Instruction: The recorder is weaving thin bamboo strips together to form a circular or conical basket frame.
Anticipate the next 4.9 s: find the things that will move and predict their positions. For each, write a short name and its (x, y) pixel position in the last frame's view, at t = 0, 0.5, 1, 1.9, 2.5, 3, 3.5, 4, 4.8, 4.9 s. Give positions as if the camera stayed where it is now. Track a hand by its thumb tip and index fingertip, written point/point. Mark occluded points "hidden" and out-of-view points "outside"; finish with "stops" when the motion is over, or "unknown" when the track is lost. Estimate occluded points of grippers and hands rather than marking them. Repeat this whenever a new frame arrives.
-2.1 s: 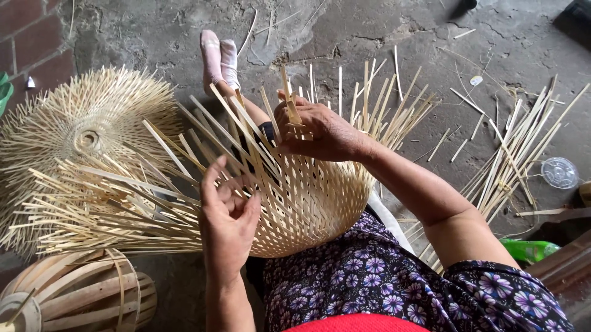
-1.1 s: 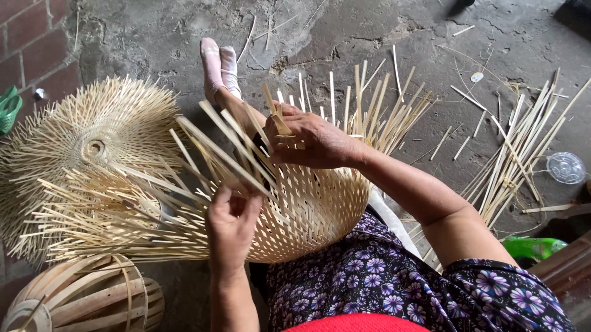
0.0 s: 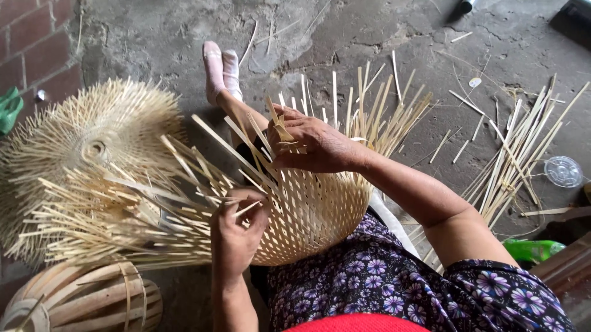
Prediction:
large conical woven bamboo basket: (286, 201) (286, 202) (293, 202) (289, 202) (289, 204) (291, 202) (290, 197) (295, 197) (301, 193) (302, 195)
left hand: (267, 206)/(261, 200) (270, 197)/(262, 189) (275, 203)/(280, 202) (268, 189)/(260, 185) (272, 190)/(264, 192) (279, 195)/(263, 182) (273, 191)/(261, 178) (278, 183)/(282, 185) (290, 193)/(287, 192) (285, 189)/(285, 189)
right hand: (274, 167)/(274, 151) (273, 171)/(273, 157) (278, 165)/(268, 139) (287, 153)/(268, 146) (283, 157)/(265, 151) (279, 161)/(267, 148) (282, 149)/(278, 144) (284, 149)/(276, 134) (284, 157)/(280, 150) (283, 161)/(279, 156)

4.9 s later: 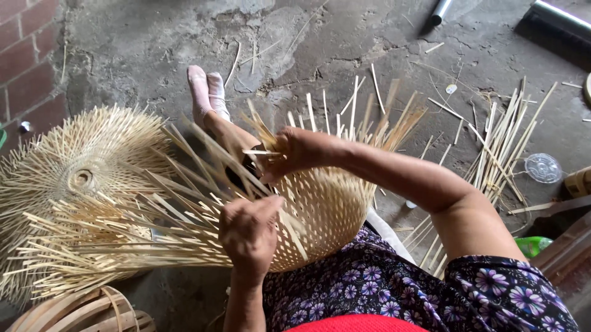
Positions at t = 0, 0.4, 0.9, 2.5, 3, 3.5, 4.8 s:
large conical woven bamboo basket: (291, 205) (287, 206) (285, 206) hidden hidden hidden (505, 66)
folded bamboo weaving with spiky ends: (94, 231) (94, 231) (94, 231) (94, 231) (68, 246) (92, 145) (254, 96)
round metal pot: (144, 234) (144, 234) (144, 234) (144, 234) (123, 255) (161, 183) (273, 149)
left hand: (274, 200)/(273, 200) (272, 202)/(266, 207) (242, 212)/(225, 199) (155, 272)/(132, 275) (144, 251)/(122, 264) (150, 177)/(148, 180) (246, 183)/(240, 175)
right hand: (271, 173)/(266, 168) (268, 172)/(257, 173) (271, 176)/(254, 175) (318, 147)/(304, 131) (338, 157)/(334, 145) (313, 149)/(301, 108) (251, 196)/(241, 179)

